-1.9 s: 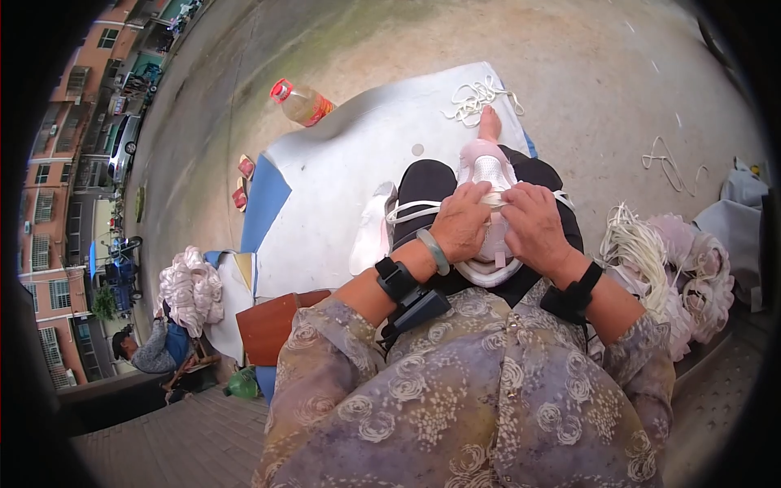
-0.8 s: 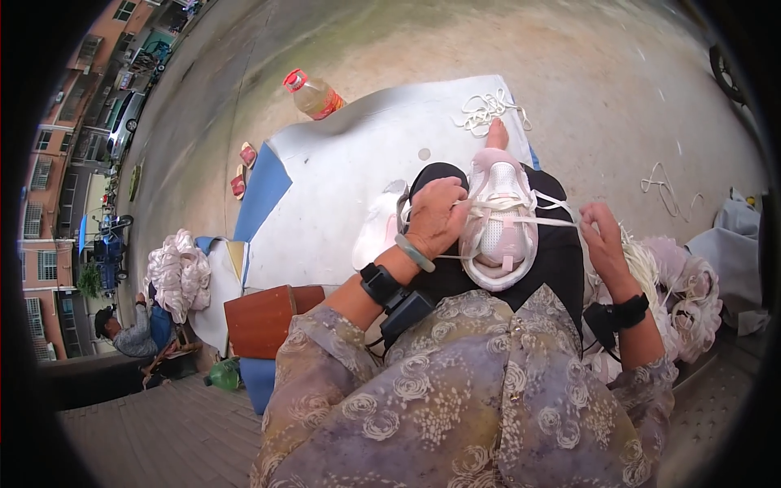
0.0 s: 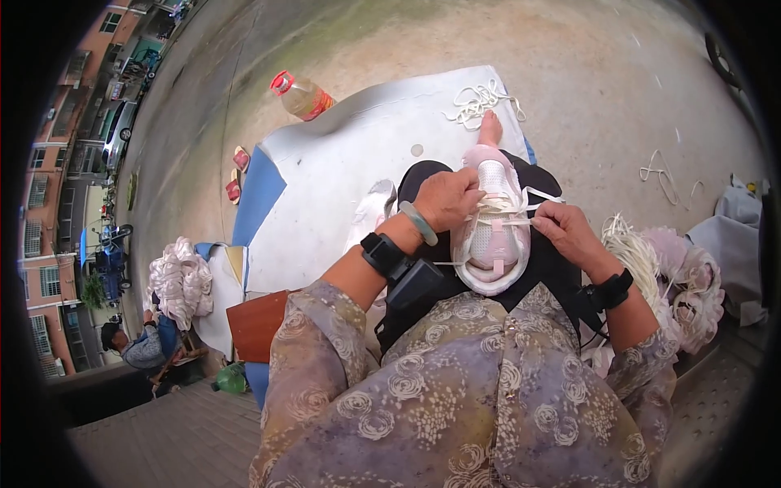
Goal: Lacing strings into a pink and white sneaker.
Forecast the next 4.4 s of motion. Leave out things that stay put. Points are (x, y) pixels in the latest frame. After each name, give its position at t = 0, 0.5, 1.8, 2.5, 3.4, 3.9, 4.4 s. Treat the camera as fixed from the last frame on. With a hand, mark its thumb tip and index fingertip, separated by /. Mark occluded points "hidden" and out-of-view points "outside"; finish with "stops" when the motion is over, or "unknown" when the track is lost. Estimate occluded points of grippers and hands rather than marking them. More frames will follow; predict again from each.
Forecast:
left hand: (480, 196)/(468, 193) (421, 169)/(428, 162) (479, 229)/(481, 221) (478, 203)/(477, 195) (485, 223)/(492, 204) (486, 219)/(490, 212) (500, 223)/(495, 223)
right hand: (536, 221)/(542, 227) (631, 231)/(634, 235) (525, 224)/(535, 229) (532, 248)/(533, 259) (583, 231)/(588, 232) (526, 252)/(538, 215) (515, 239)/(523, 219)

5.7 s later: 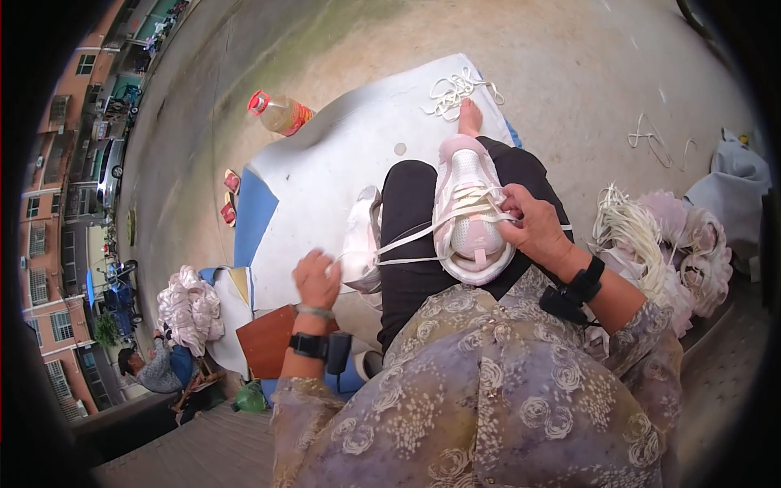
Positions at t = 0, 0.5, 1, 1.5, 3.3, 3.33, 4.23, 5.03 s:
left hand: (334, 264)/(329, 261) (418, 233)/(415, 233) (426, 240)/(428, 239) (393, 252)/(395, 251) (449, 234)/(450, 225) (451, 234)/(451, 224) (458, 228)/(464, 214) (460, 235)/(457, 229)
right hand: (504, 225)/(505, 193) (499, 232)/(507, 196) (497, 233)/(505, 196) (490, 208)/(494, 177) (482, 238)/(481, 233) (482, 241)/(480, 236) (498, 232)/(496, 226) (505, 222)/(506, 213)

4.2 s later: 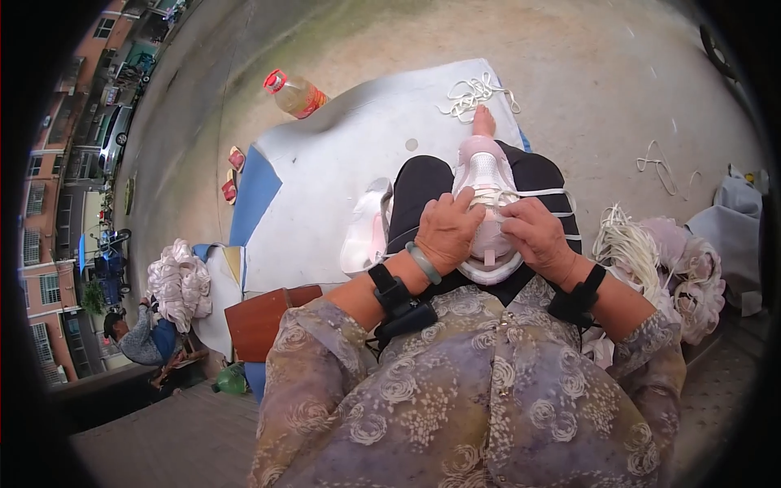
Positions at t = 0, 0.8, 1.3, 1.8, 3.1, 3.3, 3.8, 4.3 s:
left hand: (470, 226)/(477, 213) (471, 233)/(469, 227) (474, 220)/(469, 216) (473, 216)/(467, 212) (472, 228)/(478, 222) stops
right hand: (509, 234)/(508, 229) (517, 225)/(519, 217) (532, 200)/(535, 198) (536, 199)/(541, 197) (517, 228)/(516, 222) (512, 226)/(510, 222) (504, 225)/(499, 221) (507, 223)/(500, 221)

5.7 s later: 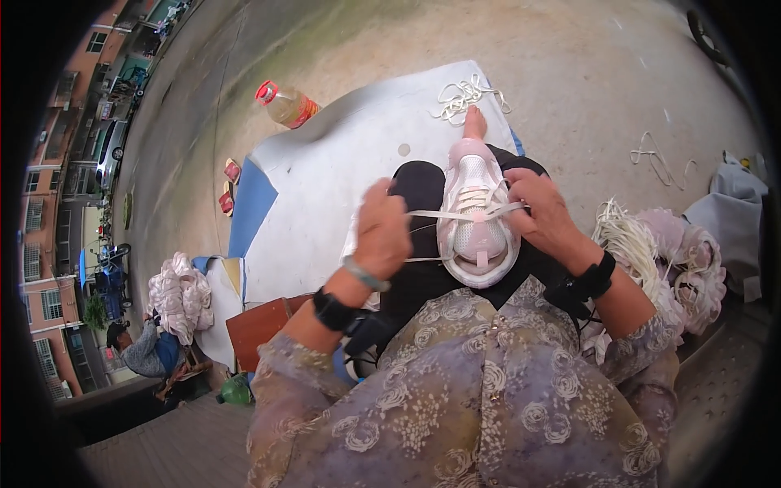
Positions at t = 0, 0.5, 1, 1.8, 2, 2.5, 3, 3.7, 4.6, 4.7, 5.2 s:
left hand: (398, 214)/(396, 209) (399, 235)/(396, 222) (428, 225)/(428, 224) (335, 235)/(336, 233) (345, 248)/(344, 245) (334, 260)/(334, 256) (321, 302)/(322, 305) (302, 250)/(305, 263) (435, 204)/(442, 216) (433, 206)/(439, 217) (428, 212)/(431, 223)
right hand: (514, 211)/(513, 199) (511, 185)/(507, 178) (502, 183)/(497, 189) (508, 207)/(508, 202) (524, 224)/(526, 220) (547, 229)/(549, 226) (679, 201)/(679, 193) (611, 218)/(610, 223) (513, 208)/(513, 215) stops

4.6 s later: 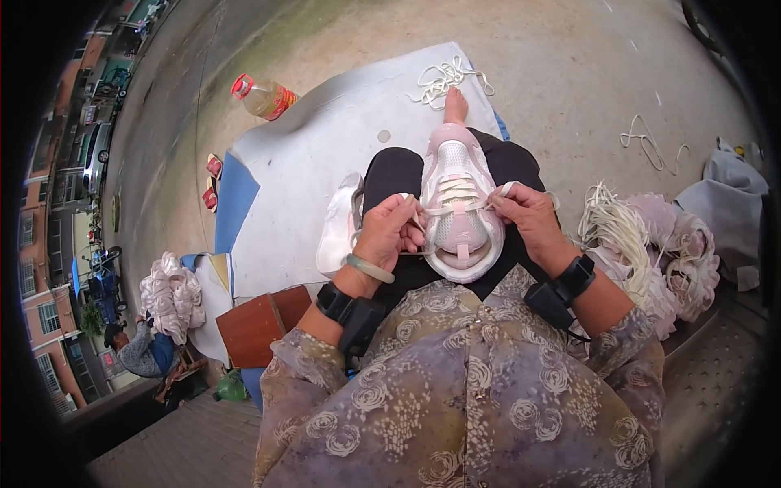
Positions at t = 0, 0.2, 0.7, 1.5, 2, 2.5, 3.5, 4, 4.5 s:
pink and white sneaker: (460, 203) (460, 203) (460, 203) (465, 203) (470, 200) (470, 197) (472, 195) (470, 192) (467, 188)
white shoelace: (459, 198) (459, 198) (457, 199) (460, 198) (459, 195) (454, 191) (454, 186) (454, 187) (451, 180)
left hand: (411, 197)/(419, 209) (409, 200)/(416, 210) (404, 205)/(407, 217) (419, 206)/(419, 203) (421, 211)/(421, 201) (427, 202)/(425, 192) (438, 193)/(429, 198) (449, 218)/(441, 203) (451, 210)/(444, 199)
right hand: (494, 199)/(494, 206) (494, 199)/(494, 206) (493, 198)/(494, 205) (493, 210)/(499, 209) (490, 210)/(505, 207) (461, 223)/(460, 219) (456, 210)/(458, 213) (460, 207)/(464, 206) (456, 201)/(460, 200)

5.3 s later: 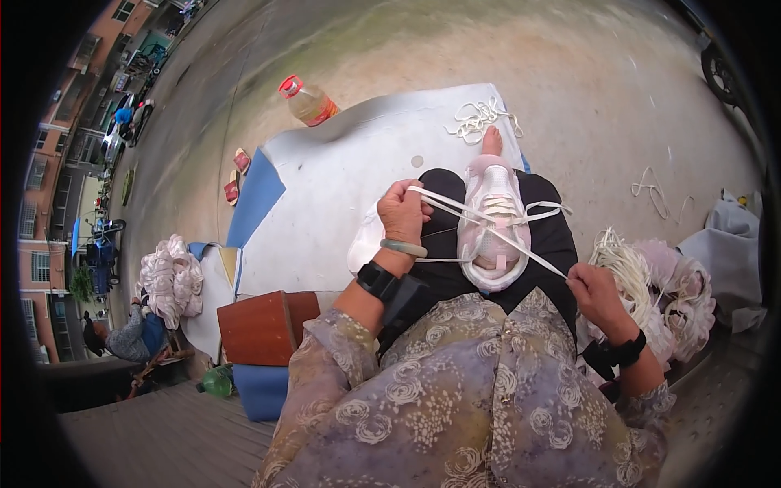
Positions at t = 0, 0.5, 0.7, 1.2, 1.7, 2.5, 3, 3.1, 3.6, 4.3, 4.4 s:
white shoelace: (494, 216) (492, 219) (498, 220) (508, 215) (509, 216) (514, 218) (508, 219) (497, 220) stops
left hand: (420, 184)/(425, 186) (464, 217)/(465, 217) (476, 225)/(474, 224) (505, 236)/(506, 230) (498, 236)/(500, 230) (508, 234)/(508, 231) (496, 238)/(495, 236) (459, 243)/(461, 240) (388, 258)/(386, 251) (467, 218)/(465, 216) (468, 218)/(466, 216)
right hand: (572, 281)/(575, 281) (648, 303)/(649, 302) (635, 327)/(637, 325) (515, 252)/(522, 228) (512, 246)/(520, 231) (520, 241)/(522, 229) (520, 246)/(526, 234) (521, 247)/(528, 234) (520, 247)/(527, 229) (529, 203)/(523, 213) (530, 202)/(525, 215)

